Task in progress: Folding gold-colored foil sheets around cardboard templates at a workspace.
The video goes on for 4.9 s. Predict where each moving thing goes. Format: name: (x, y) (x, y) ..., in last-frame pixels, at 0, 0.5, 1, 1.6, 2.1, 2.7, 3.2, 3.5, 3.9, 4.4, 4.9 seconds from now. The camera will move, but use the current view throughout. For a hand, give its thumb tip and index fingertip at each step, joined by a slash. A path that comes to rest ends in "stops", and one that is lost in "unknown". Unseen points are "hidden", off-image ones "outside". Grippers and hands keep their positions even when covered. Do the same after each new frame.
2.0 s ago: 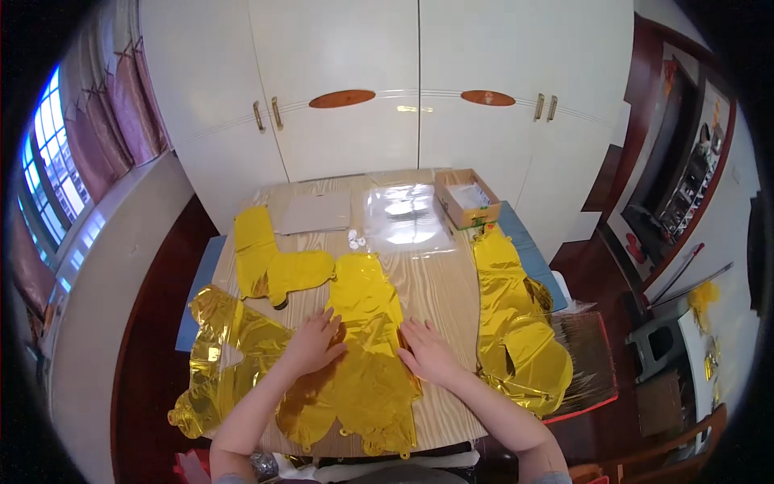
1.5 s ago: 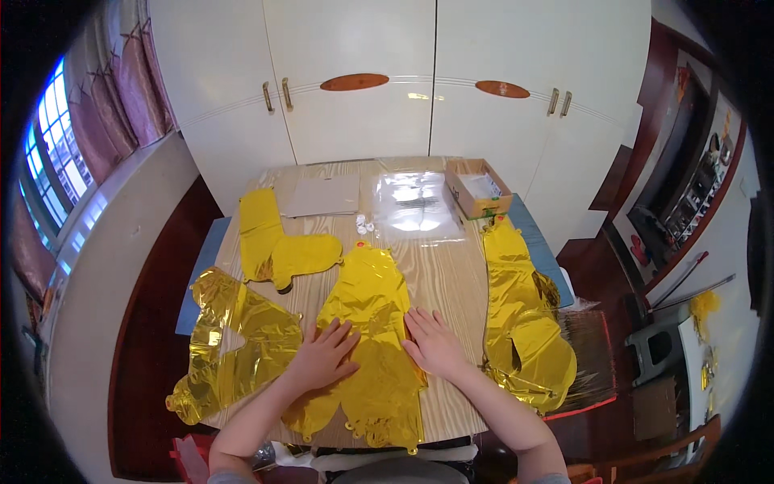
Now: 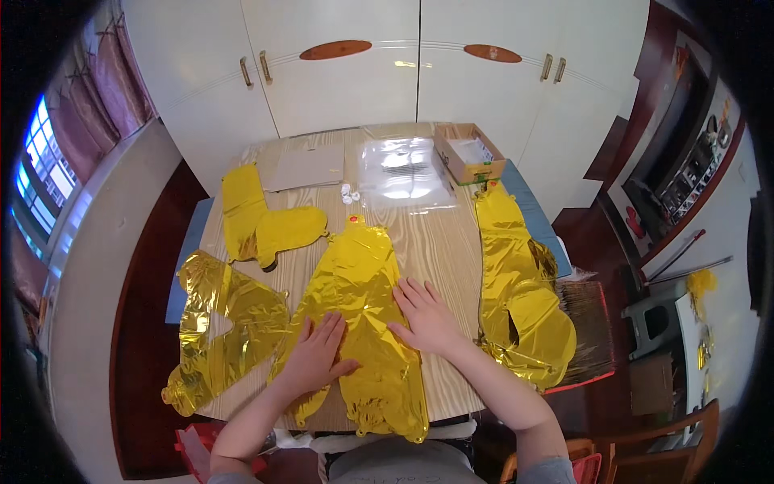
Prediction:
left hand: (357, 365)/(339, 320) (342, 378)/(323, 334) (327, 387)/(313, 353) (293, 397)/(266, 389) (303, 395)/(291, 396) (412, 376)/(398, 367) (350, 317)/(342, 283) (355, 310)/(346, 274) (359, 318)/(351, 277) (359, 323)/(346, 271) (363, 323)/(351, 270)
right hand: (392, 323)/(399, 288) (393, 320)/(398, 287) (392, 326)/(394, 293) (356, 338)/(341, 319) (369, 342)/(354, 319) (382, 338)/(388, 326) (402, 350)/(395, 343) (402, 351)/(399, 349) (402, 353)/(400, 352) (405, 353)/(403, 348) (374, 370)/(353, 351)

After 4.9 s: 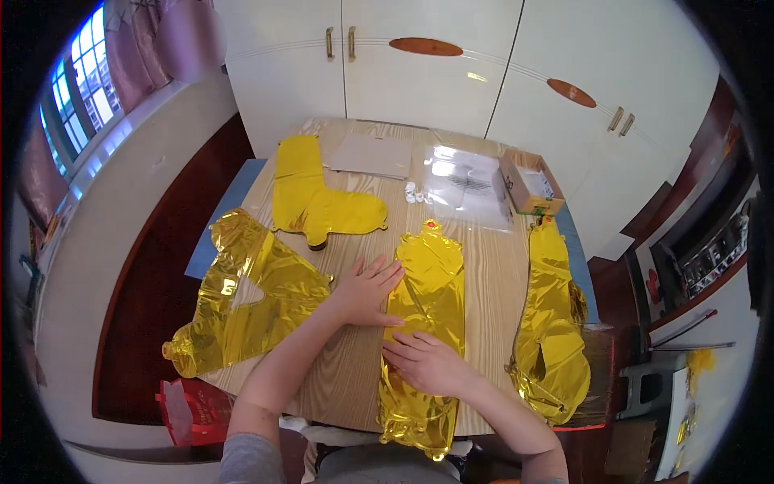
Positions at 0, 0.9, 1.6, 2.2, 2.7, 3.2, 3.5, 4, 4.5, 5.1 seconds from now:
left hand: (398, 325)/(398, 269) (399, 323)/(396, 269) (392, 307)/(390, 254) (387, 349)/(395, 297) (387, 355)/(395, 301) unknown
right hand: (402, 374)/(386, 351) (423, 366)/(410, 349) (423, 365)/(411, 354) (422, 365)/(411, 353) (411, 389)/(400, 372) (407, 450)/(394, 430) (423, 456)/(414, 443) (436, 453)/(431, 448) stops

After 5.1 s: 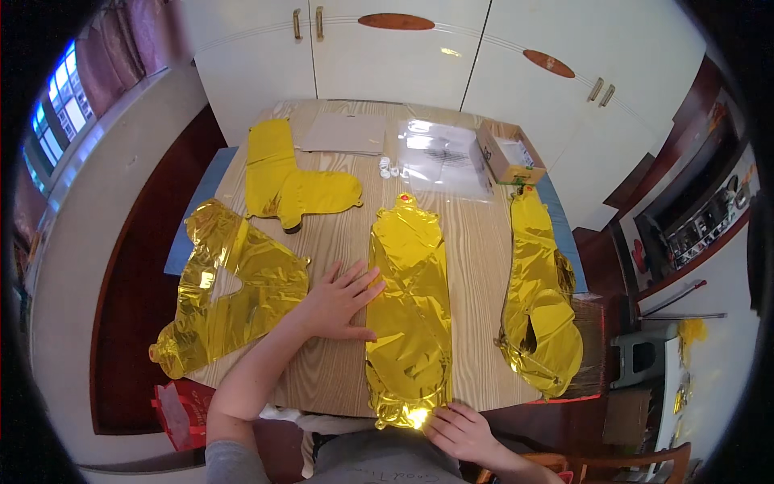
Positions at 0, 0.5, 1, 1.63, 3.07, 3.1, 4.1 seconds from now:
right hand: (433, 433)/(429, 427) (412, 369)/(401, 352) (401, 355)/(384, 343) (399, 357)/(387, 339) (398, 355)/(382, 341) (398, 355)/(382, 341) (387, 369)/(367, 352)

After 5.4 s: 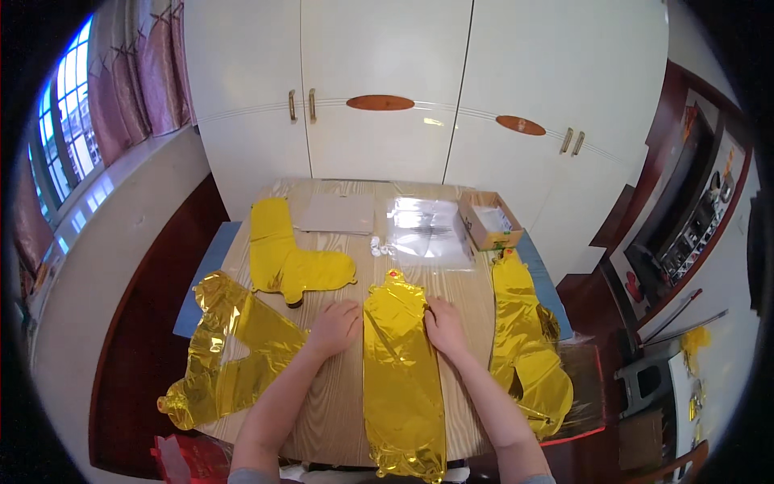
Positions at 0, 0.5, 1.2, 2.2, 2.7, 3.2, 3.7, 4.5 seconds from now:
left hand: (357, 320)/(358, 308) (357, 322)/(359, 308) (315, 229)/(313, 222) (313, 228)/(312, 227) (309, 234)/(314, 223) (350, 342)/(354, 328) (347, 338)/(346, 329) (353, 364)/(355, 335)
right hand: (427, 311)/(427, 300) (422, 312)/(420, 301) (425, 312)/(425, 295) (424, 315)/(427, 299) (429, 303)/(438, 286) (445, 321)/(442, 314) (433, 331)/(445, 317) (431, 351)/(445, 320)

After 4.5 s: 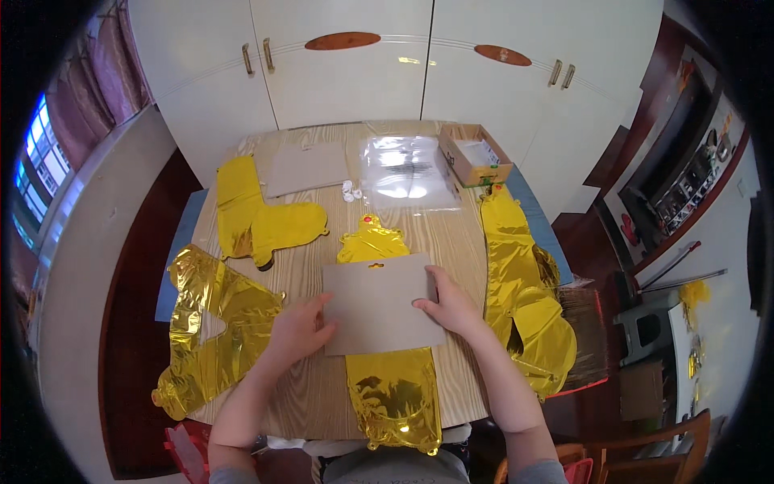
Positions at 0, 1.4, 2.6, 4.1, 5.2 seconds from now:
left hand: (333, 326)/(331, 293) (365, 341)/(381, 323) (365, 340)/(382, 323) (367, 338)/(386, 322) (363, 336)/(380, 310)
right hand: (417, 303)/(430, 267) (400, 343)/(402, 285) unknown

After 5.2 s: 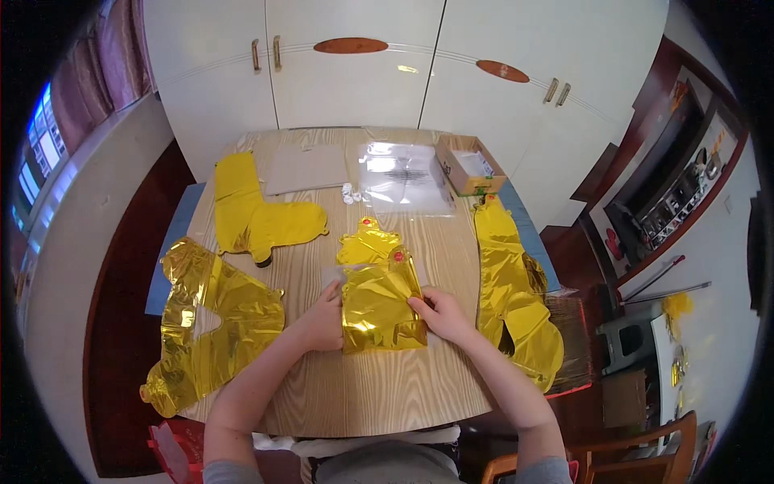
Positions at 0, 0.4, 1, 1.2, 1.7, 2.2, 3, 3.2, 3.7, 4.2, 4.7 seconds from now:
left hand: (359, 336)/(376, 310) (358, 333)/(375, 312) (345, 372)/(341, 349) (412, 399)/(417, 362) (403, 391)/(408, 345) (384, 380)/(370, 325) (421, 432)/(408, 382) stops
right hand: (409, 304)/(413, 303) (408, 352)/(416, 293) (406, 339)/(417, 296) (407, 333)/(416, 295) (411, 329)/(417, 295) (409, 329)/(417, 293) (408, 363)/(412, 324) (407, 359)/(413, 303) (399, 325)/(405, 286) (407, 287)/(411, 292) (500, 214)/(497, 212)

